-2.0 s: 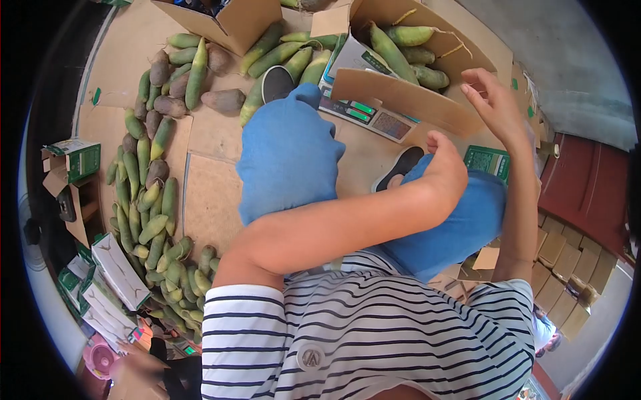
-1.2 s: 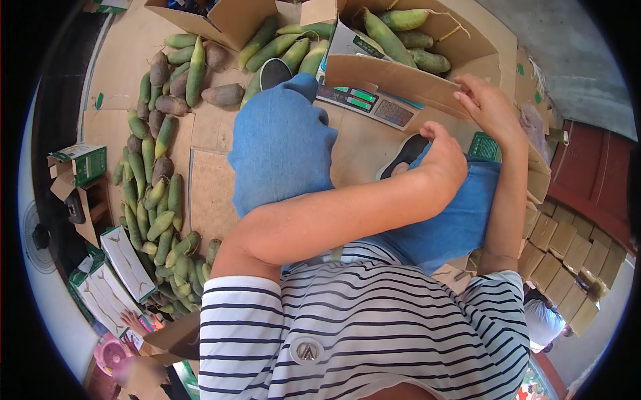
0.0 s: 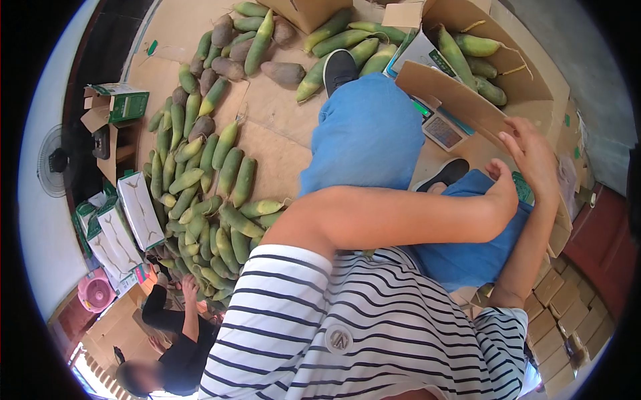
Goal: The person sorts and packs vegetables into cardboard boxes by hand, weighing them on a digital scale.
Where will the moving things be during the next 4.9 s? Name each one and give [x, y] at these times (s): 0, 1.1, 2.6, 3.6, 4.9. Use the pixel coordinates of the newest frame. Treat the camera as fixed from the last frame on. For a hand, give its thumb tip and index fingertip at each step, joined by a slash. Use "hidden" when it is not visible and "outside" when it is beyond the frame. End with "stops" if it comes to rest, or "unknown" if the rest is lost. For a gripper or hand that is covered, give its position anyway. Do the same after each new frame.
green and white printed carton: hidden [549, 343] [616, 213] [587, 111] [545, 67]
left hand: [473, 208]/[487, 192] [473, 208]/[475, 197] [486, 151]/[493, 137] [485, 145]/[494, 131] [489, 166]/[497, 150]

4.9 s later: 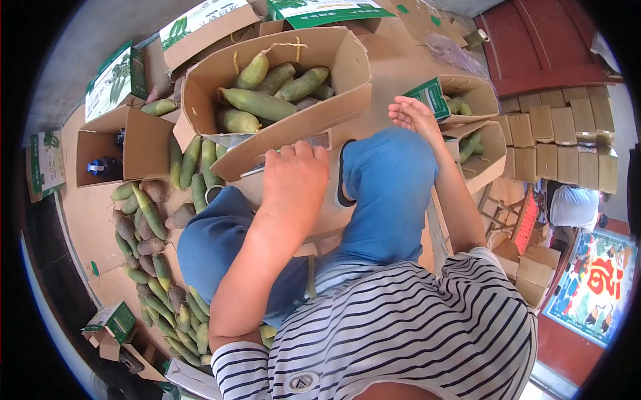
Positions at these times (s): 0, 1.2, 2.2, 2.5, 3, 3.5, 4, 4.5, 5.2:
green and white printed carton: hidden hidden [482, 218] [491, 218] outside outside stops
left hand: [317, 176]/[308, 162] [315, 164]/[314, 149] [320, 170]/[311, 154] [326, 174]/[318, 157] [306, 169]/[303, 156] [300, 162]/[301, 147] [314, 166]/[307, 151] [320, 170]/[310, 153] [318, 164]/[308, 149]
right hand: [404, 105]/[395, 101] [384, 130]/[381, 121] [522, 183]/[548, 169] [546, 184]/[550, 183] outside [279, 22]/[280, 20] [373, 57]/[368, 55] [404, 130]/[403, 128] [437, 108]/[444, 107]

